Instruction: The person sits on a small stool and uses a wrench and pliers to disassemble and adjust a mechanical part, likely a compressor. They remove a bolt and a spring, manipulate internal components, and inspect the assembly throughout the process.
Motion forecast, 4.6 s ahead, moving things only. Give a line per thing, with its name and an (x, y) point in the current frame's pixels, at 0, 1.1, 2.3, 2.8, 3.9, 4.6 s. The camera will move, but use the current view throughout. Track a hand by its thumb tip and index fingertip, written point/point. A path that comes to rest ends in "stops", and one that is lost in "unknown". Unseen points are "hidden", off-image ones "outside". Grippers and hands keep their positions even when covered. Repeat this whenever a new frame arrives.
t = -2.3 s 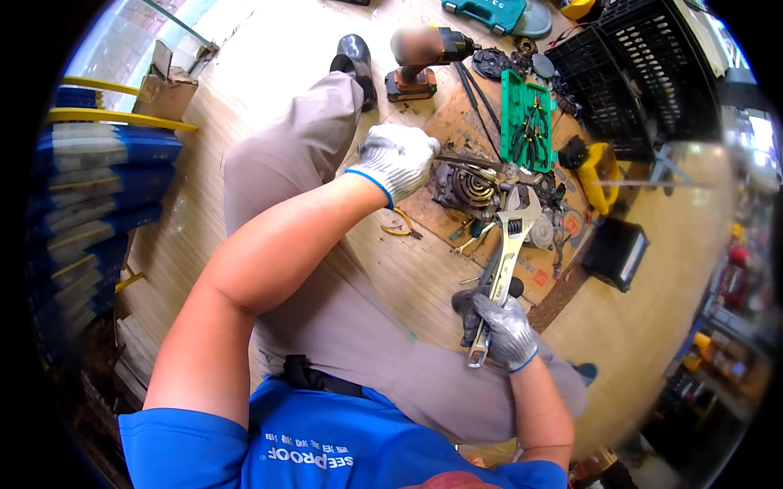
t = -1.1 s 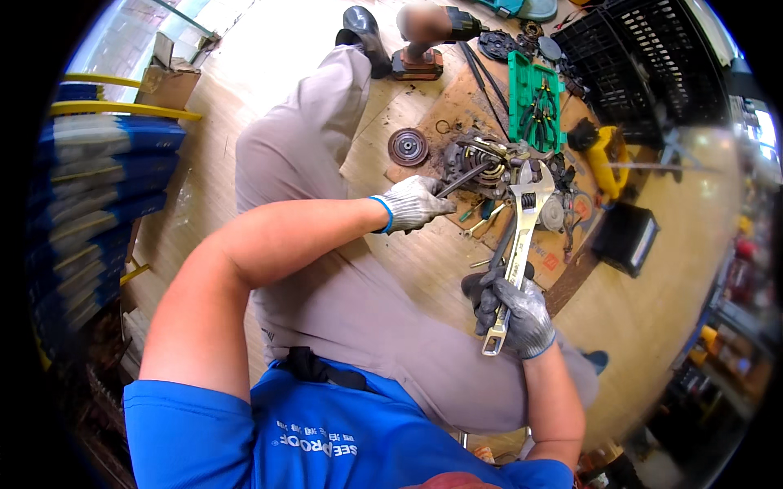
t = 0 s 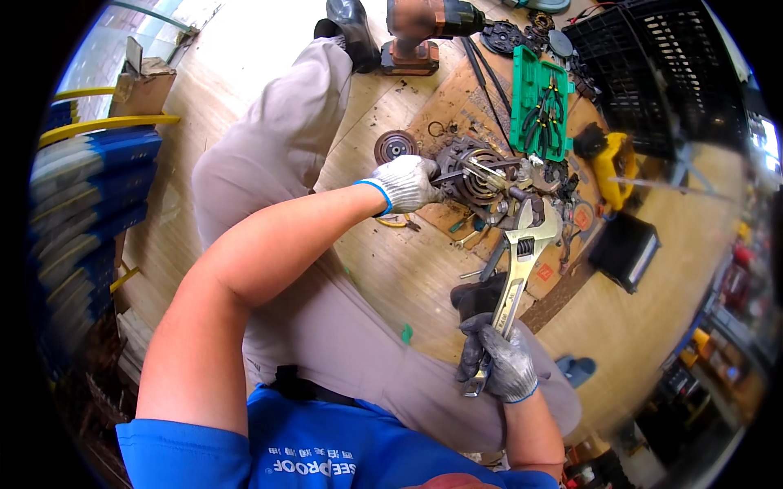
large silver adjustable wrench: (511, 290) (510, 290) (514, 300) (498, 292) (483, 259) (526, 269)
dark steel rod: (450, 176) (448, 166) (455, 166) (444, 162) (423, 237) (428, 249)
gray metal compressor: (471, 176) (471, 176) (471, 176) (471, 176) (471, 176) (492, 192)
three-jaw gear puller: (502, 178) (502, 178) (502, 178) (502, 178) (502, 178) (521, 193)
left hand: (444, 196)/(428, 184) (435, 187)/(420, 178) (425, 156)/(420, 155) (418, 158)/(413, 151) (413, 232)/(412, 222) (502, 186)/(510, 168)
right hand: (481, 329)/(467, 327) (483, 323)/(464, 330) (481, 327)/(477, 334) (464, 316)/(468, 299) (459, 277)/(484, 264) (508, 296)/(537, 273)

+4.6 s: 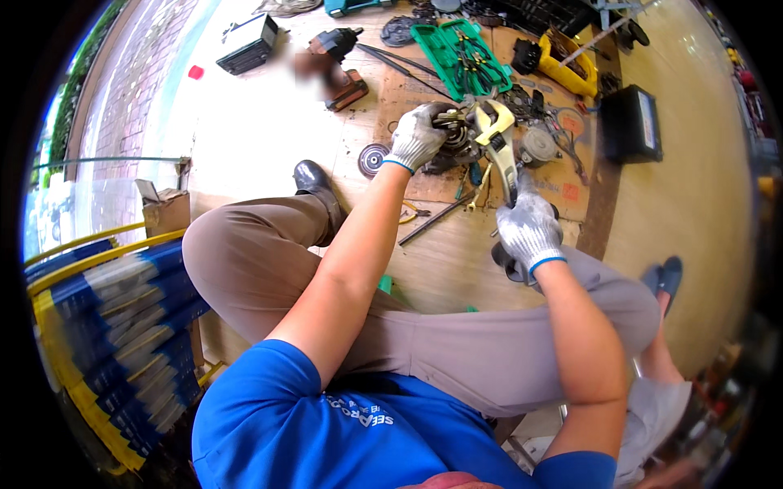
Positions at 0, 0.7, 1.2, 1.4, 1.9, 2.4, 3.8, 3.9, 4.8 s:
large silver adjustable wrench: (508, 177) (519, 219) (510, 245) (501, 242) (494, 241) (506, 259) (545, 242) (535, 251) (535, 249)
gray metal compressor: (450, 139) (418, 138) (426, 152) (423, 153) (427, 161) (423, 168) (422, 162) stops
three-jaw gear puller: (458, 120) (489, 163) (503, 186) (502, 192) (504, 197) (486, 191) (500, 197) (496, 200) (491, 188)
left hand: (451, 129)/(450, 112) (478, 142)/(480, 140) (499, 178)/(497, 172) (496, 177)/(494, 173) (493, 205)/(510, 170) (452, 189)/(454, 149) (474, 211)/(488, 179) (473, 211)/(484, 182) (487, 168)/(502, 149)
right hand: (505, 209)/(525, 177) (502, 238)/(502, 237) (503, 258)/(505, 262) (492, 257)/(492, 257) (486, 238)/(486, 241) (493, 251)/(493, 253) (545, 229)/(544, 222) (533, 240)/(532, 234) (527, 244)/(526, 239)

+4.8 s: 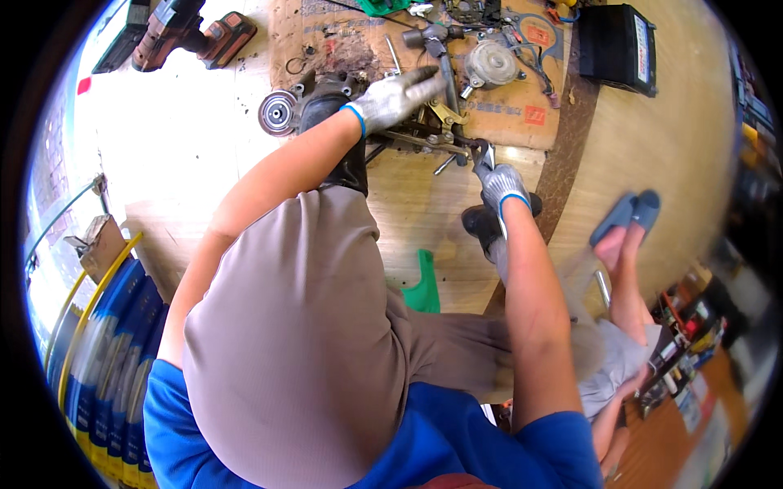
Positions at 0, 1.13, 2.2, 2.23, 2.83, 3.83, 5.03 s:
large silver adjustable wrench: (492, 183) (460, 200) (502, 207) (502, 207) (508, 196) (481, 207) (487, 196)
left hand: (421, 105)/(440, 76) (420, 138)/(423, 132) (418, 140)/(422, 132) (418, 140)/(421, 132) (420, 138)/(420, 133) (420, 138)/(421, 133) (430, 140)/(432, 134)
right hand: (482, 178)/(481, 170) (444, 199)/(444, 206) (489, 211)/(491, 219) (489, 211)/(491, 218) (495, 198)/(500, 206) (468, 202)/(469, 209) (475, 203)/(480, 209)

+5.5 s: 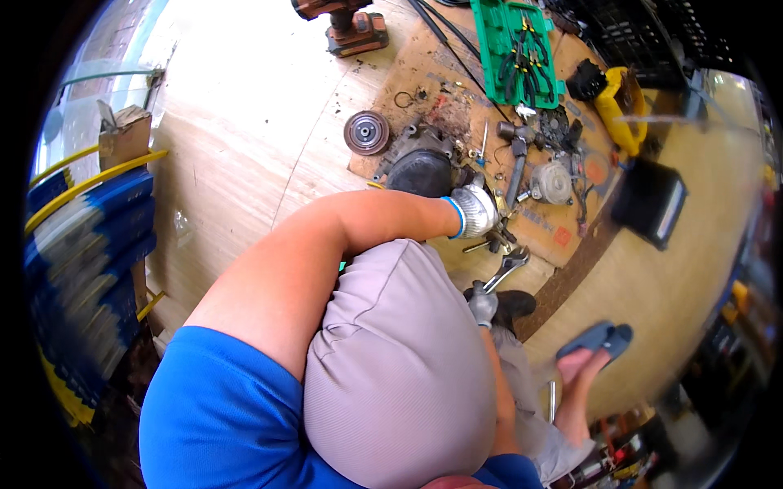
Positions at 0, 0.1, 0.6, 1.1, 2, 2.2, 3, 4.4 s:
large silver adjustable wrench: (492, 284) (501, 292) (529, 296) (527, 291) (492, 289) (516, 298) (538, 287) (515, 298)
right hand: (477, 278)/(477, 283) (490, 284)/(489, 291) (513, 296)/(510, 301) (514, 290)/(512, 297) (481, 280)/(478, 285) (503, 293)/(502, 299) (524, 287)/(523, 296) (499, 298)/(499, 301)

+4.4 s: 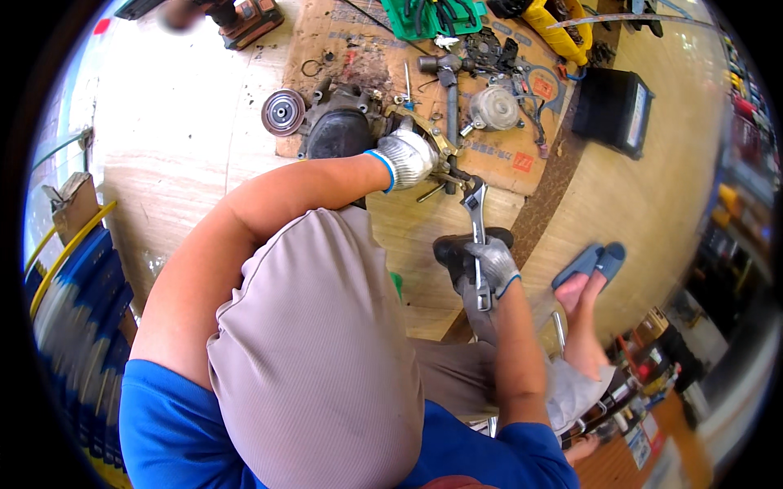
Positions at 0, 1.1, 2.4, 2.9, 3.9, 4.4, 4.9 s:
large silver adjustable wrench: (480, 242) (471, 234) (491, 181) (493, 193) stops
dark steel rod: hidden hidden (368, 171) (368, 171) (360, 185) (357, 191) (393, 188)
gray metal compressor: (344, 112) (344, 112) (344, 112) (344, 112) (342, 117) (325, 112) (356, 100)
three-jaw gear puller: (439, 153) (441, 152) (420, 151) (420, 151) (429, 154) (441, 148) (430, 99)
left hand: (420, 165)/(422, 161) (421, 170)/(423, 163) (411, 93)/(406, 74) (137, 152)/(151, 138) (408, 156)/(401, 133) (415, 148)/(402, 132) (444, 84)/(412, 73)
right hand: (467, 245)/(468, 248) (458, 240)/(460, 243) (474, 193)/(484, 198) (403, 159)/(401, 169) (354, 160)/(358, 165) (366, 169)/(367, 172) (392, 183)/(395, 184)

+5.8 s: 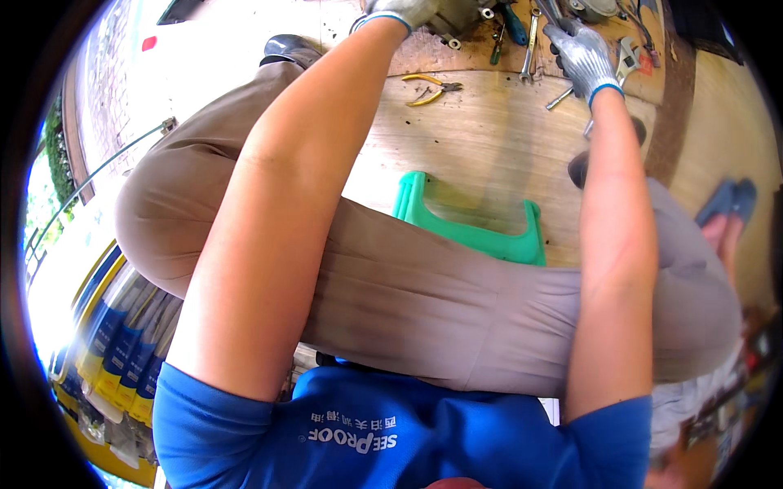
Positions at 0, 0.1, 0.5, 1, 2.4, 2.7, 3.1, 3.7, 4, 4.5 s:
dark steel rod: (557, 22) (546, 13) hidden hidden hidden hidden (506, 30) (520, 1) outside outside
gray metal compressor: (458, 15) (455, 16) (440, 19) (435, 20) (433, 19) (429, 17) (440, 15) (428, 17) (465, 17) (445, 3)
right hand: (545, 26)/(549, 27) (541, 18)/(546, 16) outside/(549, 5) outside outside (513, 4)/(524, 10) outside outside outside outside

